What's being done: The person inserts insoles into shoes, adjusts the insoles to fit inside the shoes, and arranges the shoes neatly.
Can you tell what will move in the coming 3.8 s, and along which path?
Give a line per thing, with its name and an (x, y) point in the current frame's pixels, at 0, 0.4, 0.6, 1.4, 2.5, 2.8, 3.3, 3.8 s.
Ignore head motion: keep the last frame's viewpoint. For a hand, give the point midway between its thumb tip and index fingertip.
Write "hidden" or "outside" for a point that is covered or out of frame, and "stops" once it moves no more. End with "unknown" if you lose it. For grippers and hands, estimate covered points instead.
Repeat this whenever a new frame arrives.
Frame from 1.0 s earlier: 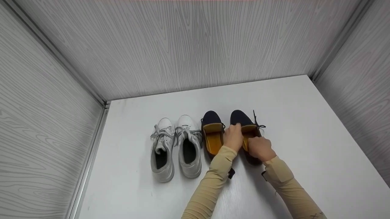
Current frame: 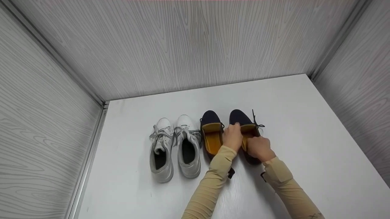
navy loafer with tan lining: (245, 134) (245, 135) (246, 135) (246, 135) (239, 130) stops
right hand: (249, 145) (250, 139) (257, 134) (256, 137) (246, 133) stops

